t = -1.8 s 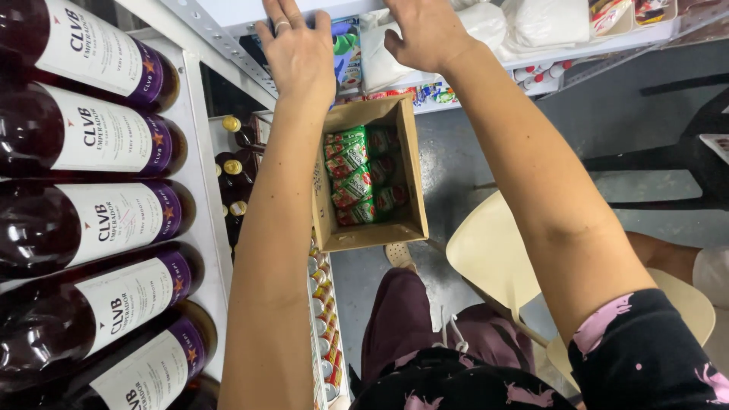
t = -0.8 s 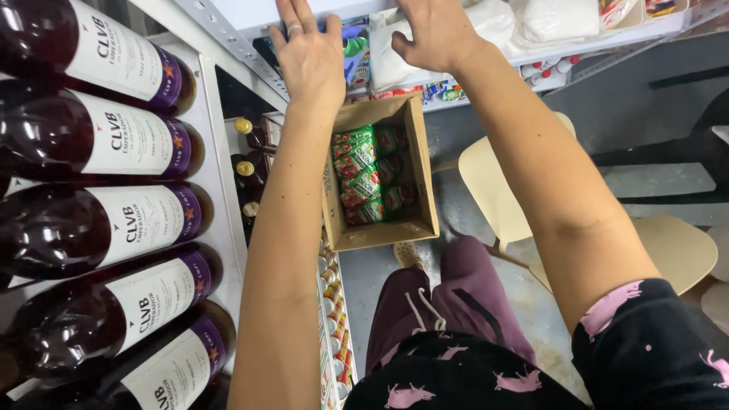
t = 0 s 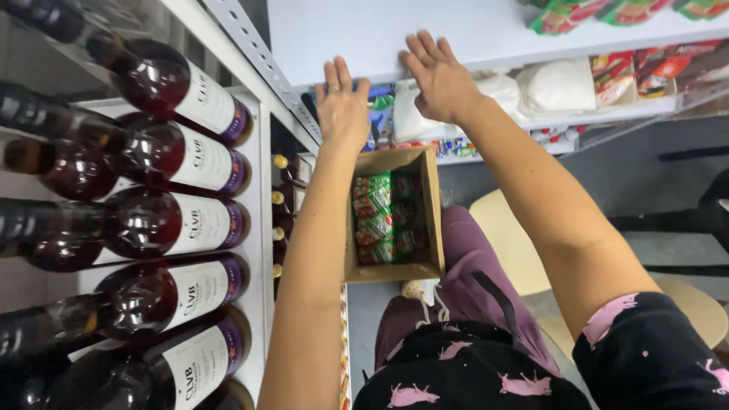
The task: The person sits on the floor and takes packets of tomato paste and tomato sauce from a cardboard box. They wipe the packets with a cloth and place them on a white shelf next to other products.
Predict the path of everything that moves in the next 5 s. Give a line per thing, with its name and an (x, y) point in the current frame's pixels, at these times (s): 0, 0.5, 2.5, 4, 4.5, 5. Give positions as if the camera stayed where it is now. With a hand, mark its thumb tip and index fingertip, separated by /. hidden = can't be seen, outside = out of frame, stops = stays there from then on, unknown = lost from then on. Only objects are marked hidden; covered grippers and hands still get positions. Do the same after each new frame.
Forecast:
blue and green patterned cloth: (379, 112) (379, 112) (392, 140) (373, 187) (382, 180) (377, 185)
green tomato paste pouch: hidden hidden hidden (391, 219) (380, 215) (409, 213)
left hand: (363, 108)/(363, 86) (364, 119)/(355, 95) (381, 146)/(371, 135) (389, 211)/(385, 209) (387, 231)/(372, 219) (380, 224)/(373, 202)
right hand: (424, 99)/(403, 54) (409, 91)/(394, 65) unknown

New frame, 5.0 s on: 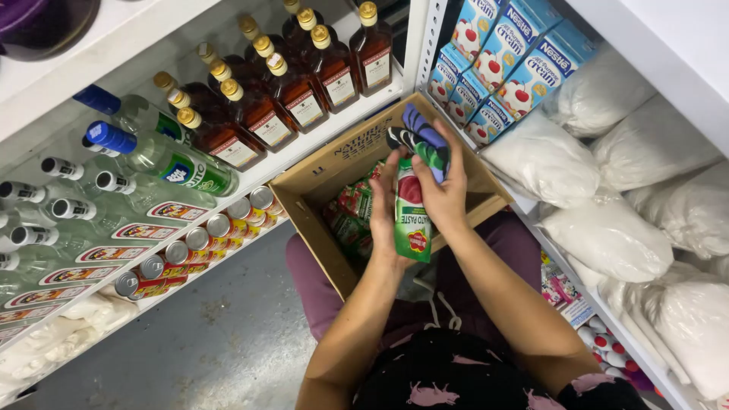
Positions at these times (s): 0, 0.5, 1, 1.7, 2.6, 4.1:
blue and green patterned cloth: (424, 141) (386, 187) (450, 184) (393, 187) (487, 142) (498, 174)
green tomato paste pouch: (412, 211) (392, 209) (405, 192) (403, 162) (416, 174) (423, 192)
left hand: (371, 179)/(398, 154) (364, 180)/(392, 158) (383, 188)/(392, 130) (368, 156)/(403, 138) (373, 152)/(409, 118) (410, 195)/(439, 129)
right hand: (417, 158)/(437, 128) (378, 220)/(377, 186) (447, 158)/(435, 154) (392, 210)/(407, 164) (455, 179)/(475, 131) (469, 165)/(466, 156)

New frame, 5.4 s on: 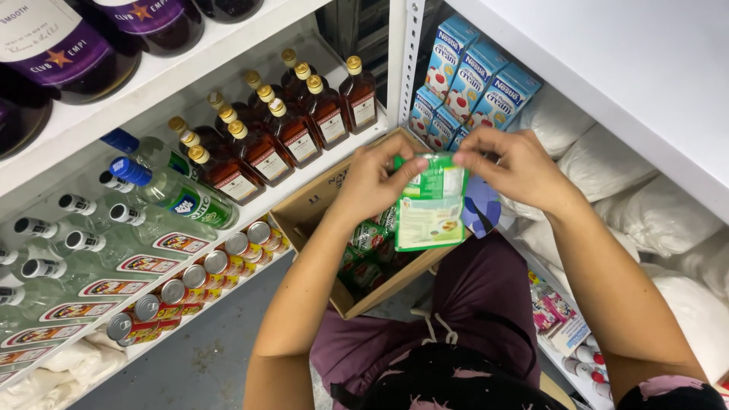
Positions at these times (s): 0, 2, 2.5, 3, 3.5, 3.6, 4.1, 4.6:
green tomato paste pouch: (431, 203) outside outside outside outside outside outside outside
left hand: (424, 163)/(408, 164) outside (591, 4)/(593, 4) (590, 5)/(591, 5) stops
right hand: (458, 166)/(463, 160) outside outside unknown

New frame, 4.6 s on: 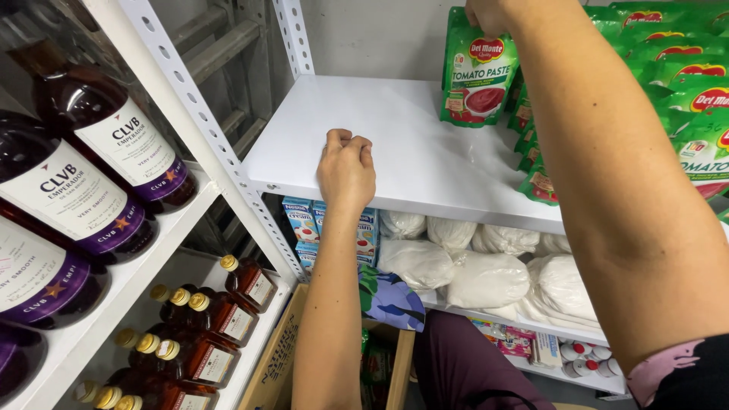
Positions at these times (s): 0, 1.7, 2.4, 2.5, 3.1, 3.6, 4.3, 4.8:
blue and green patterned cloth: (390, 300) (390, 300) (390, 300) (390, 300) (390, 300) (390, 300) (354, 323) (326, 384)
green tomato paste pouch: (480, 75) (471, 105) hidden hidden hidden hidden hidden hidden
green tomato paste pouch: hidden hidden hidden hidden hidden outside (316, 395) outside
left hand: (366, 150)/(368, 149) (347, 153)/(339, 145) (307, 390)/(305, 376) (314, 396)/(311, 389) (348, 394)/(344, 392) (333, 386)/(325, 378) outside/(296, 380) outside/(311, 378)

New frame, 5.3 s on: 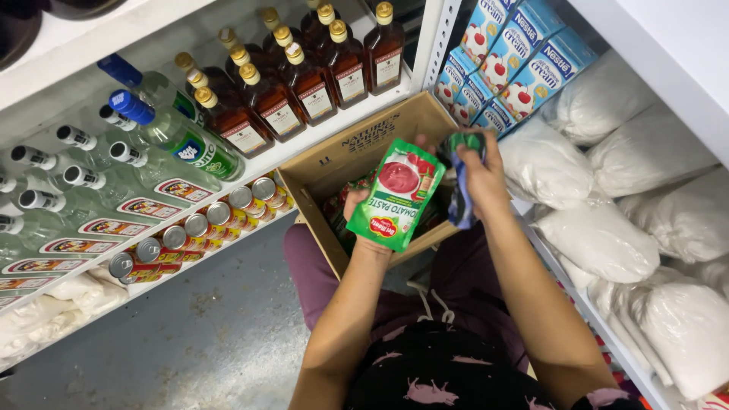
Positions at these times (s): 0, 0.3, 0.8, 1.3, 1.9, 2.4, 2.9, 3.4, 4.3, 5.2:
blue and green patterned cloth: (462, 177) (448, 215) (458, 206) (447, 196) (428, 140) (408, 155) (489, 124) (506, 167) (528, 182) (528, 182)
green tomato paste pouch: (396, 196) (399, 190) (412, 180) (408, 164) (395, 159) (411, 145) (393, 164) (397, 163) (436, 145) (448, 145)
left hand: (363, 186)/(404, 135) (377, 188)/(406, 132) (394, 139)/(395, 140) (376, 125)/(376, 125) (360, 137)/(403, 119) (380, 143)/(416, 124) (365, 150)/(398, 125) (378, 145)/(408, 134) (388, 126)/(384, 111) (397, 126)/(414, 136)
right hand: (457, 144)/(463, 129) (451, 163)/(442, 157) (443, 160)/(446, 157) (429, 155)/(436, 152) (412, 178)/(425, 140) (387, 193)/(377, 161) (476, 126)/(484, 105) (452, 171)/(474, 126) (466, 144)/(457, 126) (499, 125)/(484, 137)

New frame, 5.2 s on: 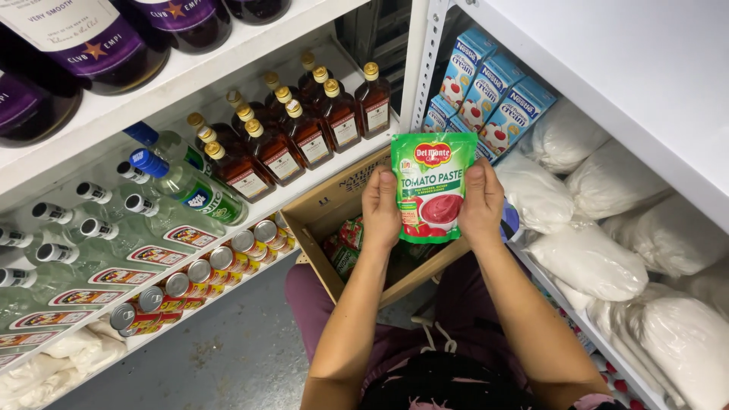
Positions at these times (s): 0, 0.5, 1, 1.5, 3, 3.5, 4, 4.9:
green tomato paste pouch: (433, 188) (439, 184) (474, 167) (665, 57) outside outside outside outside
left hand: (387, 174)/(402, 182) (392, 157)/(412, 151) (443, 129)/(444, 136) outside (680, 38)/(686, 31) (678, 41)/(678, 39) stops
right hand: (475, 168)/(464, 179) (491, 173)/(474, 172) (531, 129)/(546, 112) outside outside outside outside outside

